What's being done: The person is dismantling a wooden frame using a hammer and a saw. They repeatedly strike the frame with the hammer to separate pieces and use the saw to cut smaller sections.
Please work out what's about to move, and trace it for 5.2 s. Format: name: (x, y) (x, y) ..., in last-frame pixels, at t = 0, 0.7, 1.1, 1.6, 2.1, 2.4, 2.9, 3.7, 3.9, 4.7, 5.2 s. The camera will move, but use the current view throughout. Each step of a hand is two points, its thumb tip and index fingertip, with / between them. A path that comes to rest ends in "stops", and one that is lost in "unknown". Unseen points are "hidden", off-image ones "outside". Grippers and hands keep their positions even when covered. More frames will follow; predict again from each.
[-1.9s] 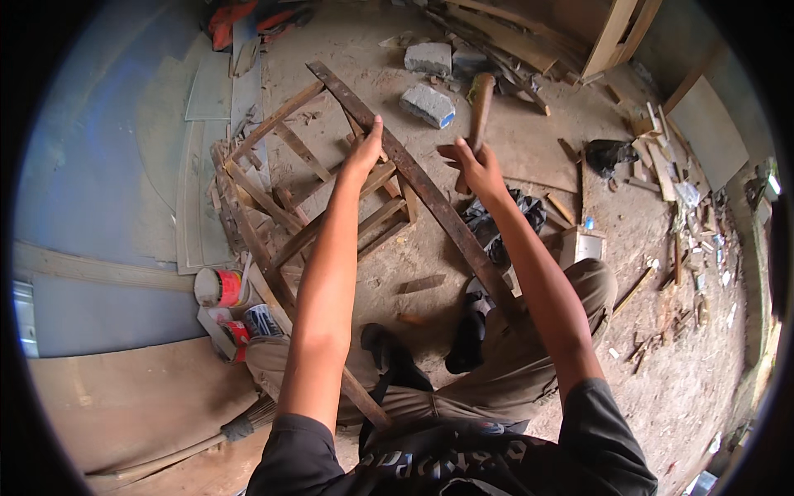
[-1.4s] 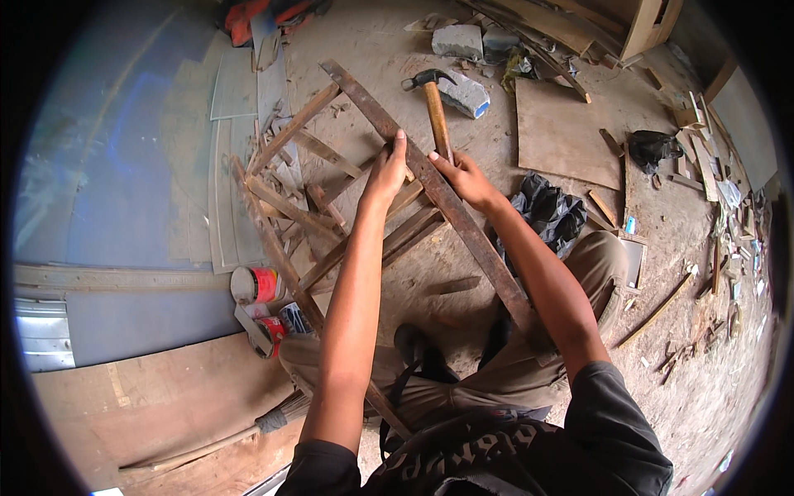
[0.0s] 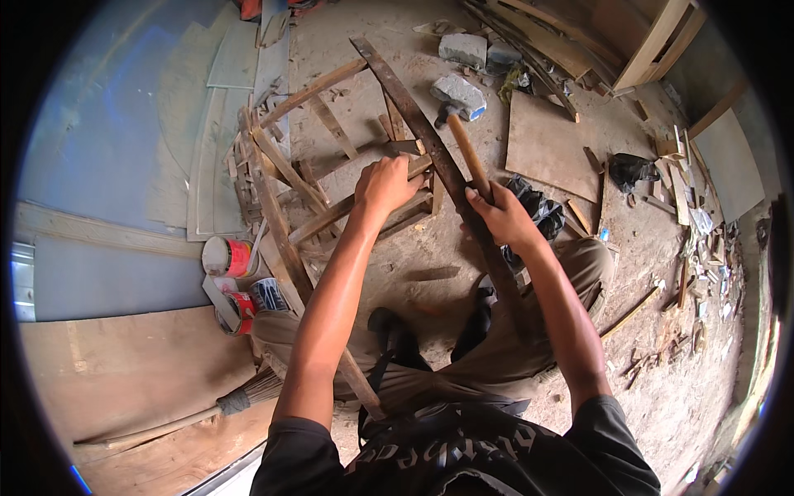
wooden chair frame: (347, 186) (352, 146) (349, 54) (354, 112) (368, 129) (376, 115) (385, 94) (506, 262) (484, 263) (339, 263) (334, 266)
claw hammer with wooden handle: (466, 149) (448, 175) (441, 153) (417, 199) (431, 220) (430, 215) (413, 219) (460, 317) (468, 316) (476, 282) (430, 303)
left hand: (423, 180)/(405, 170) (388, 171)/(377, 160) (374, 134)/(368, 124) (380, 186)/(380, 173) (407, 95)/(407, 93) (456, 44)/(439, 63) (297, 28)/(292, 61) (466, 242)/(444, 257) (413, 238)/(398, 257) (278, 278)/(288, 285) (286, 278)/(295, 286)
right hand: (466, 191)/(469, 197) (431, 230)/(437, 227) (413, 207)/(426, 192) (409, 231)/(420, 217) (417, 245)/(429, 238) (413, 246)/(425, 238) (414, 255)/(422, 244) (470, 359)/(473, 348) (476, 357)/(464, 363) (476, 326)/(460, 333) (453, 336)/(445, 347)

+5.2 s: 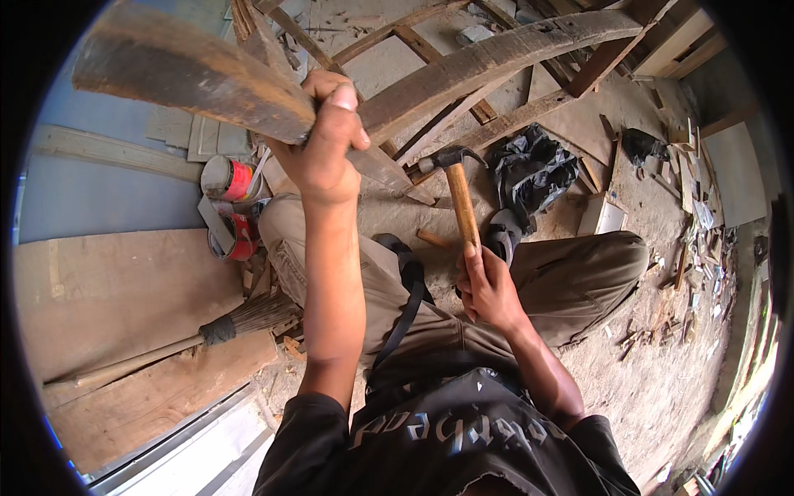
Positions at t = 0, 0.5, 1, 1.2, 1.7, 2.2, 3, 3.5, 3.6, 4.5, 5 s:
wooden chair frame: (403, 93) (431, 87) (455, 81) (455, 80) (456, 85) (456, 88) (408, 97) (411, 85) (430, 82) (393, 66) (449, 37)
claw hammer with wooden handle: (462, 205) (531, 181) (487, 194) (469, 206) (475, 202) (472, 205) (523, 114) (520, 108) (517, 105) (618, 135) (601, 98)
left hand: (344, 97)/(347, 115) (371, 77)/(375, 102) (401, 72)/(392, 66) (403, 74)/(398, 75) (409, 70)/(404, 81) (401, 64)/(402, 80) (366, 94)/(355, 114) (323, 113)/(327, 119) (325, 109)/(338, 109) (309, 197)/(324, 176) (410, 156)/(392, 145)
right hand: (485, 241)/(472, 257) (506, 234)/(492, 245) (486, 253)/(499, 253) (484, 252)/(495, 255) (475, 255)/(488, 253) (476, 255)/(488, 254) (485, 130)/(489, 131) (480, 136)/(485, 135) (478, 138)/(483, 136) (590, 135)/(579, 136) (587, 108)/(587, 93)

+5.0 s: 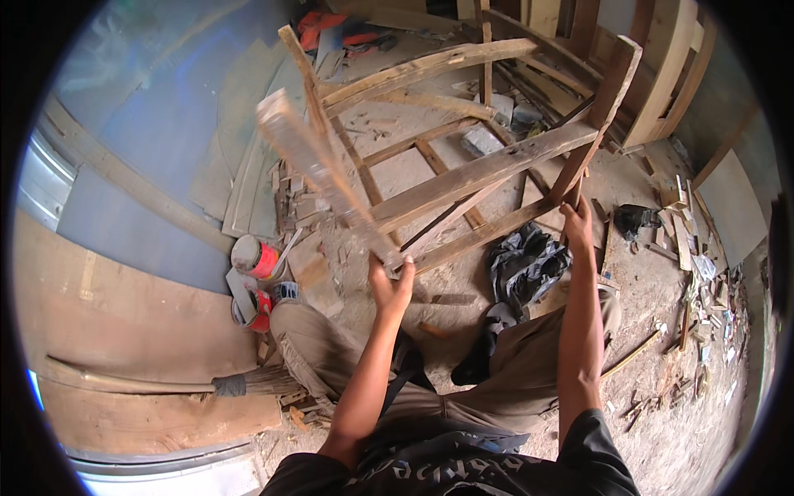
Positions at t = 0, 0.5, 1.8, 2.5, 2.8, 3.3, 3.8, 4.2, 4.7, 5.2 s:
wooden chair frame: (440, 155) (443, 117) (436, 160) (409, 166) (410, 163) (405, 161) (410, 152) (410, 161) (407, 164) (412, 157)
claw hammer with wooden handle: (576, 188) (576, 159) (561, 235) (536, 171) (524, 163) (524, 161) (530, 165) (520, 165) (545, 273) (532, 274)
left hand: (407, 259)/(393, 249) (349, 154)/(344, 165) (422, 269)/(407, 249) (409, 221)/(390, 217) (396, 162)/(379, 144) (450, 159)/(429, 151) (447, 150)/(428, 137) (355, 175)/(334, 169) (373, 184)/(354, 164) (450, 151)/(450, 125)
right hand: (563, 201)/(563, 186) (545, 182)/(547, 175) (535, 242)/(538, 233) (514, 183)/(511, 189) (503, 178)/(507, 187) (501, 189)/(512, 188) (505, 189)/(514, 186) (507, 183)/(508, 185) (535, 277)/(535, 285) (522, 284)/(523, 294)

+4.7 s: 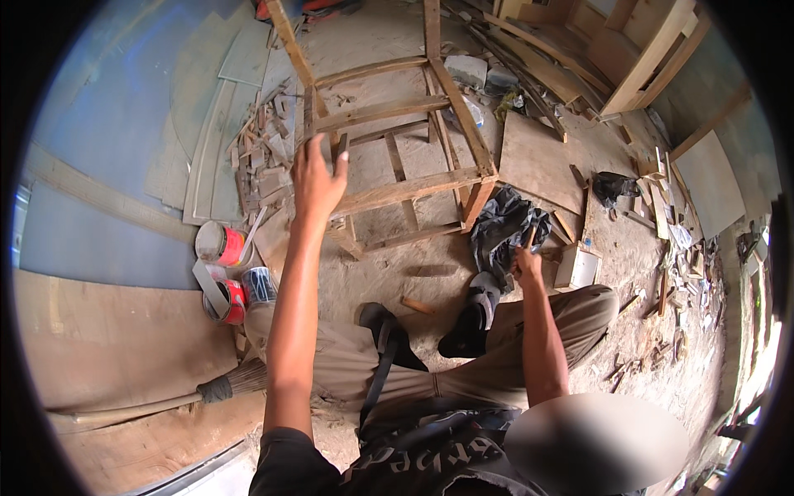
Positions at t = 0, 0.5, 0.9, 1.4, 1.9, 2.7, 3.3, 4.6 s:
wooden chair frame: (385, 130) (387, 121) (390, 126) (391, 124) (396, 129) (388, 125) (343, 145) (318, 148)
claw hammer with wooden handle: (528, 241) (515, 241) (524, 238) (522, 132) (535, 120) (536, 167) (480, 220) (502, 193)
left hand: (347, 155)/(324, 133) (429, 114)/(428, 87) (429, 118)/(425, 101) (420, 116)/(415, 111) (423, 117)/(419, 112) (425, 114)/(424, 110) (353, 134)/(340, 134) (351, 111)/(333, 104)
right hand: (518, 244)/(519, 252) (505, 252)/(506, 262) (514, 250)/(509, 260) (522, 147)/(511, 159) (521, 132)/(516, 149) (523, 182)/(524, 195) (465, 235)/(459, 237) (482, 207)/(488, 212)

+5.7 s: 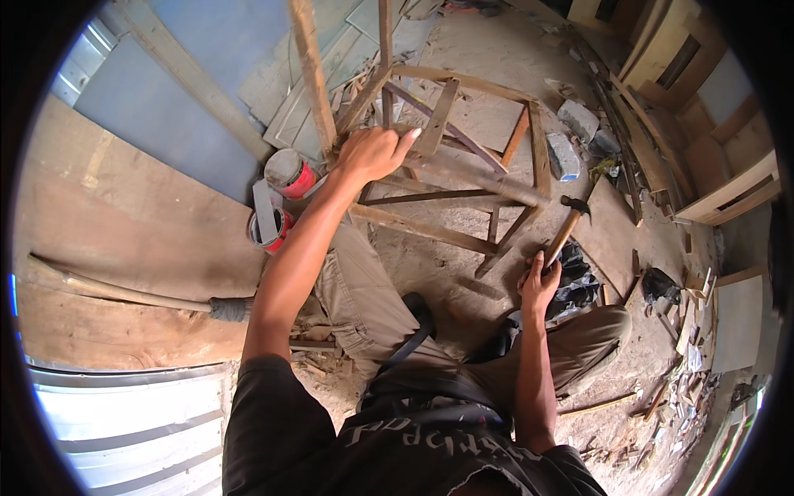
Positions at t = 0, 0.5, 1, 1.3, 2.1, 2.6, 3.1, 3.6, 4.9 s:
wooden chair frame: (440, 155) (455, 153) (451, 148) (451, 144) (465, 165) (478, 200) (481, 193) (484, 192) (474, 190)
claw hammer with wooden handle: (562, 236) (526, 296) (463, 194) (529, 257) (597, 177) (579, 186) (579, 168) (586, 180) (561, 307)
left hand: (415, 134)/(381, 156) (438, 114)/(414, 138) (432, 108)/(413, 131) (432, 128)/(415, 100) (363, 115)/(380, 140) (412, 128)/(414, 150) (418, 115)/(413, 138) (456, 127)/(445, 118) (485, 165)/(467, 158)
right hand: (543, 255)/(541, 260) (489, 273)/(487, 294) (455, 223)/(459, 243) (517, 252)/(515, 246) (574, 196)/(573, 212) (564, 205)/(564, 217) (561, 183)/(562, 193) (572, 187)/(569, 199) (535, 301)/(537, 301)

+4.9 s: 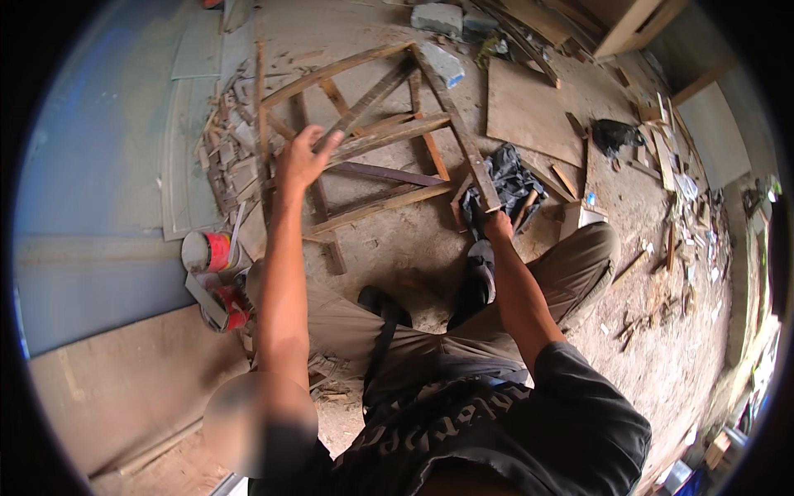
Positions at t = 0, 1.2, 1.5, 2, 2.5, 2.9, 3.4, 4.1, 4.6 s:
claw hammer with wooden handle: (524, 208) hidden hidden hidden (520, 217) (517, 211) (539, 194) (492, 136) (387, 131)
left hand: (341, 137)/(324, 139) (323, 156)/(320, 167) (324, 156)/(323, 160) (307, 92)/(304, 89) (400, 111)/(403, 105) (362, 116)/(362, 110) (299, 96)/(294, 97) stops
right hand: (492, 220)/(495, 218) (303, 83)/(306, 75) (304, 85)/(306, 78) (305, 85)/(303, 82) (579, 153)/(574, 153) (499, 233)/(509, 232) (526, 190)/(521, 202) (479, 180)/(474, 192) (388, 175)/(392, 188)

